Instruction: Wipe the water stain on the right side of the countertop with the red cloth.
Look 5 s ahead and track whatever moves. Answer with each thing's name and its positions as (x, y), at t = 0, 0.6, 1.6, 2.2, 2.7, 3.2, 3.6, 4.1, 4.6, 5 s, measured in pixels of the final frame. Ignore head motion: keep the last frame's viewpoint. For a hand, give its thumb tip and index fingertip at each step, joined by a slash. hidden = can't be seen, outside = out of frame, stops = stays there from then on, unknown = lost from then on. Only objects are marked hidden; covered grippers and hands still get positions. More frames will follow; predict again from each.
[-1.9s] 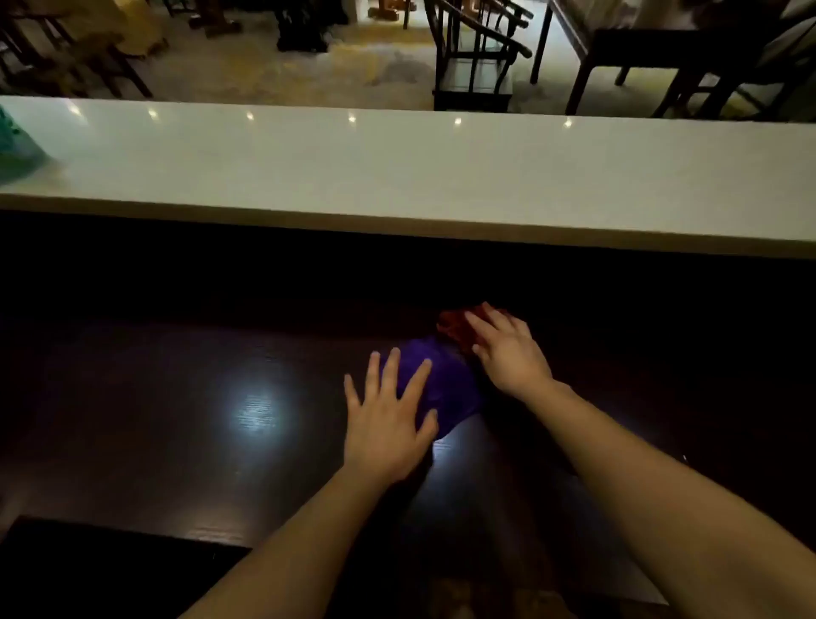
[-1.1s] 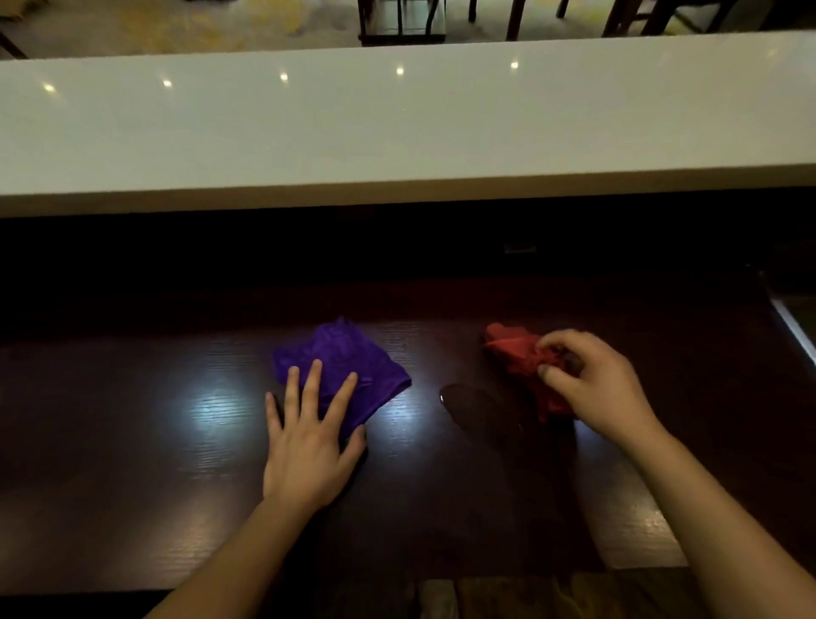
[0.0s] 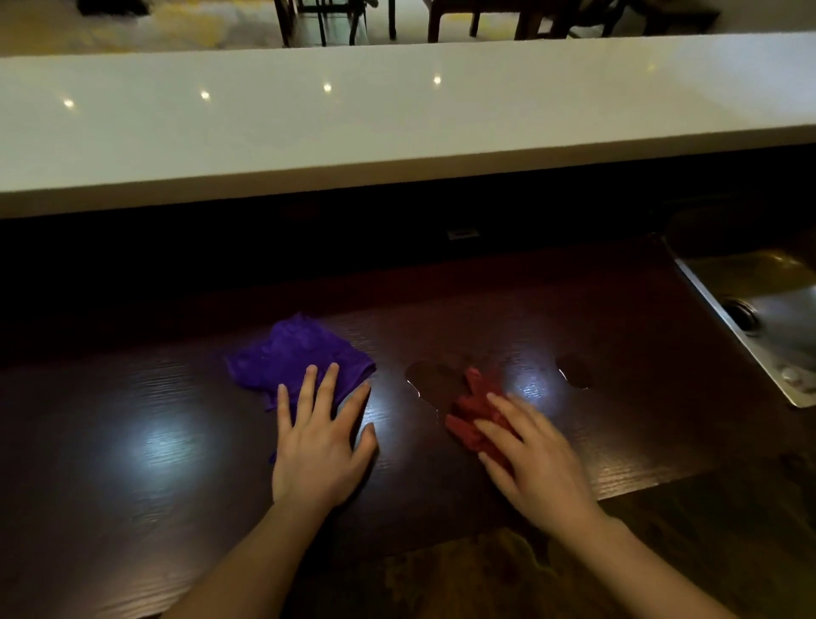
red cloth: (482, 415) (499, 353) (493, 390) (451, 364) (399, 337) (451, 365) (489, 384) (503, 427) (562, 413) (523, 396)
left hand: (369, 425)/(362, 383) (360, 420)/(358, 385) (352, 418)/(342, 385) (353, 418)/(343, 384) (348, 419)/(339, 386) (367, 426)/(359, 386) (367, 423)/(360, 389) (411, 424)/(388, 381) stops
right hand: (484, 455)/(478, 423) (497, 370)/(490, 357) (522, 363)/(516, 341) (423, 391)/(422, 347) (388, 358)/(374, 325) (433, 402)/(423, 369) (465, 413)/(460, 382) (499, 467)/(481, 436) (560, 439)/(546, 411) (530, 429)/(511, 406)

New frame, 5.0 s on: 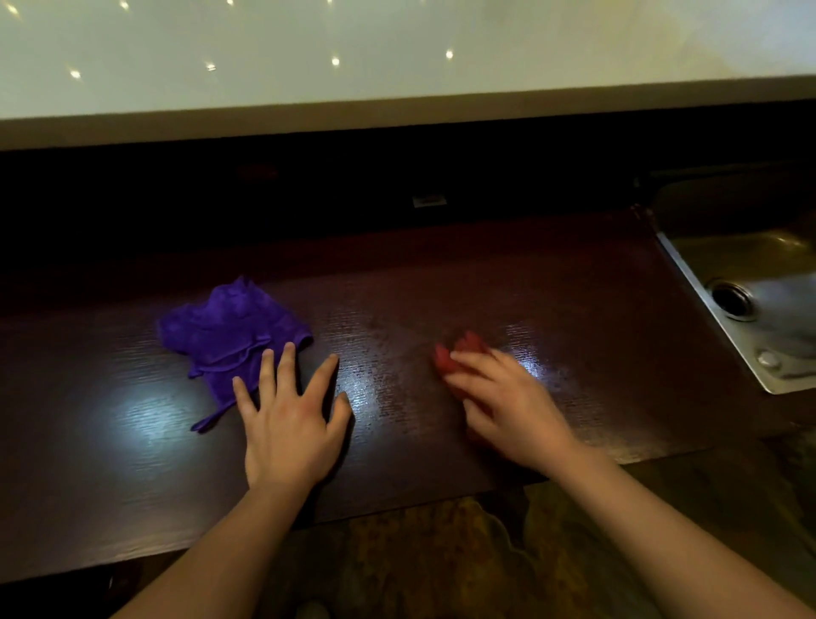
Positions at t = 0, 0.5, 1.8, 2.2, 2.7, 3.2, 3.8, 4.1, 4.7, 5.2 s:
red cloth: (467, 370) (457, 366) (478, 361) (437, 381) (401, 367) (354, 327) (572, 321) (480, 380) (444, 346) (411, 313)
left hand: (340, 394)/(328, 355) (340, 395)/(328, 356) (339, 394)/(328, 360) (340, 394)/(328, 358) (339, 395)/(328, 361) (336, 395)/(321, 362) (335, 395)/(322, 364) (335, 394)/(322, 362) (334, 395)/(322, 362) (314, 391)/(299, 356)
right hand: (472, 405)/(454, 381) (461, 404)/(442, 379) (460, 393)/(457, 345) (431, 422)/(418, 380) (398, 413)/(383, 369) (348, 363)/(335, 327) (550, 327)/(561, 300) (466, 415)/(463, 373) (432, 374)/(430, 338) (402, 331)/(397, 295)

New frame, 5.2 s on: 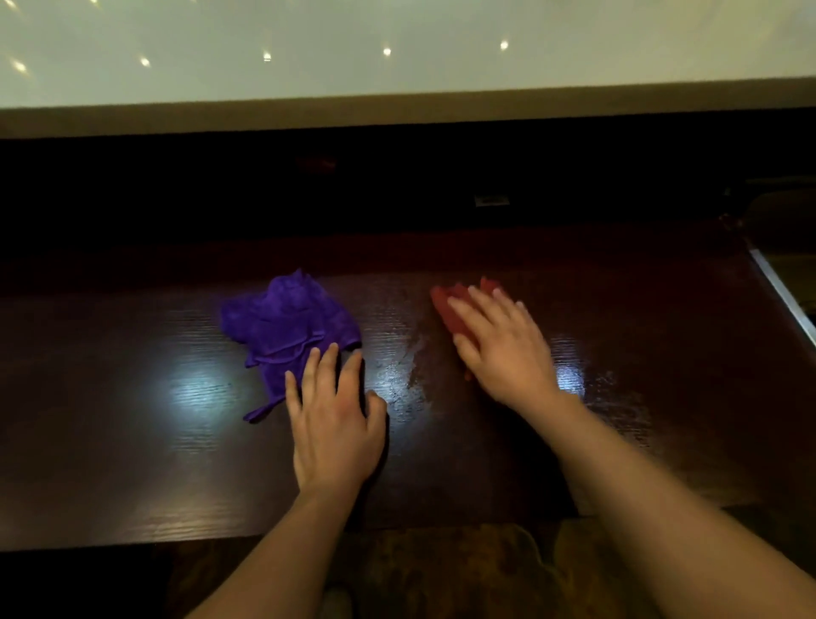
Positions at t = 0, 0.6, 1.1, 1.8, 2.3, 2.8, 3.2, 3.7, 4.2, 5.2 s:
red cloth: (469, 319) (462, 311) (480, 323) (558, 392) (474, 322) (437, 310) (528, 349) (594, 380) (536, 378) (439, 327)
left hand: (368, 394)/(352, 355) (366, 394)/(354, 354) (369, 391)/(360, 357) (372, 396)/(359, 363) (372, 394)/(360, 363) (359, 391)/(357, 364) (359, 390)/(360, 376) (371, 395)/(363, 372) (369, 394)/(361, 372) (318, 438)/(329, 393)
right hand: (459, 338)/(455, 299) (452, 332)/(447, 294) (460, 347)/(459, 307) (555, 423)/(549, 378) (464, 342)/(458, 307) (426, 332)/(420, 296) (519, 372)/(517, 334) (578, 400)/(584, 363) (522, 404)/(521, 363) (415, 357)/(412, 316)

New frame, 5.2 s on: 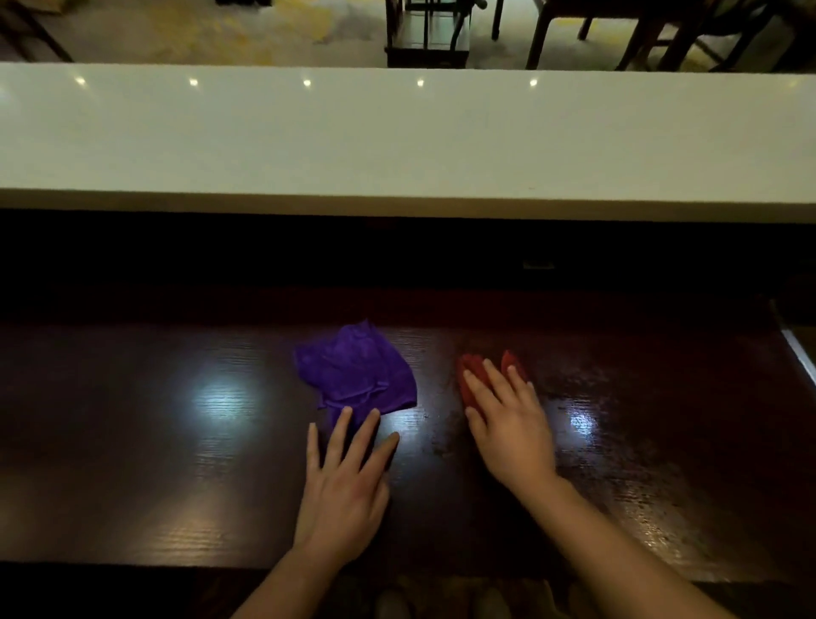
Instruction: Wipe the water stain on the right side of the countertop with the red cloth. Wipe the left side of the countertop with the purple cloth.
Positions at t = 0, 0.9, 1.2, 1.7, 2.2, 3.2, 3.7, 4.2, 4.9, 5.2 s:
red cloth: (493, 387) (481, 408) (486, 405) (555, 429) (462, 399) (411, 315) stops
purple cloth: (356, 371) (356, 371) (356, 371) (356, 371) (356, 371) (400, 418) (472, 342) (441, 418) (586, 495) (574, 482)
left hand: (382, 482)/(391, 439) (378, 477)/(377, 438) (379, 475)/(378, 437) (378, 476)/(380, 439) (379, 477)/(382, 439) (355, 463)/(343, 433) (368, 469)/(360, 439) (364, 469)/(361, 441) (478, 452)/(471, 412) (497, 451)/(477, 409)
right hand: (470, 412)/(468, 373) (467, 444)/(462, 405) (480, 436)/(472, 399) (558, 465)/(546, 426) (464, 428)/(450, 397) (389, 460)/(372, 427) (452, 356)/(458, 322) (405, 445)/(405, 405) (561, 521)/(552, 474) (543, 504)/(541, 461)

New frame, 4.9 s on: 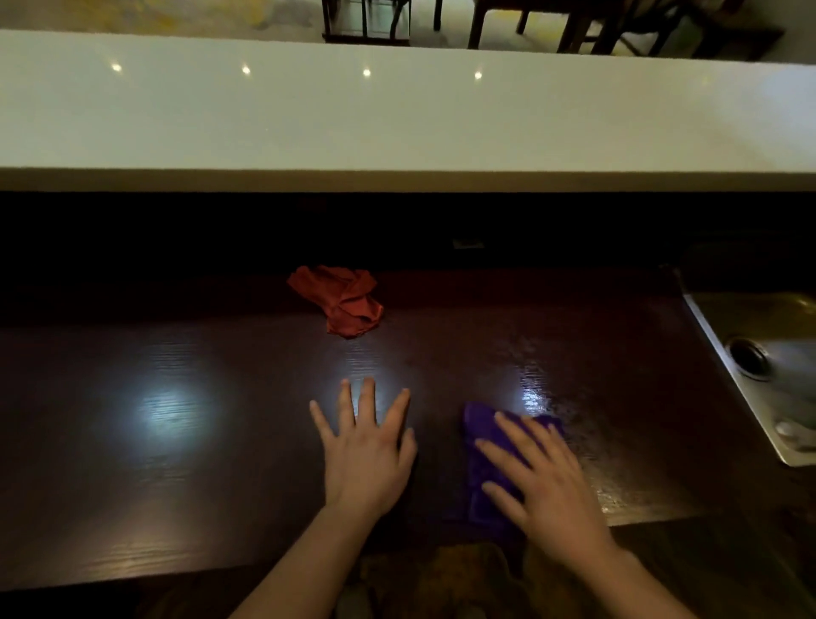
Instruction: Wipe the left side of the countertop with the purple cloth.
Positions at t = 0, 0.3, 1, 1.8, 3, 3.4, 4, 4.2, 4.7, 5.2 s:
purple cloth: (514, 459) (504, 448) (640, 428) (506, 375) (542, 328) (597, 436) (639, 416) (603, 423) (466, 328) (365, 379)
left hand: (407, 429)/(402, 391) (427, 426)/(408, 387) (433, 431)/(423, 393) (429, 430)/(422, 394) (414, 423)/(406, 388) (431, 432)/(423, 398) (431, 429)/(421, 397) (426, 429)/(416, 397) (279, 446)/(268, 405) (243, 447)/(241, 411)
right hand: (488, 486)/(481, 442) (471, 472)/(470, 431) (625, 436)/(631, 408) (475, 394)/(473, 357) (523, 338)/(519, 310) (582, 458)/(570, 418) (623, 431)/(614, 394) (557, 447)/(563, 406) (433, 341)/(441, 309) (326, 402)/(336, 362)

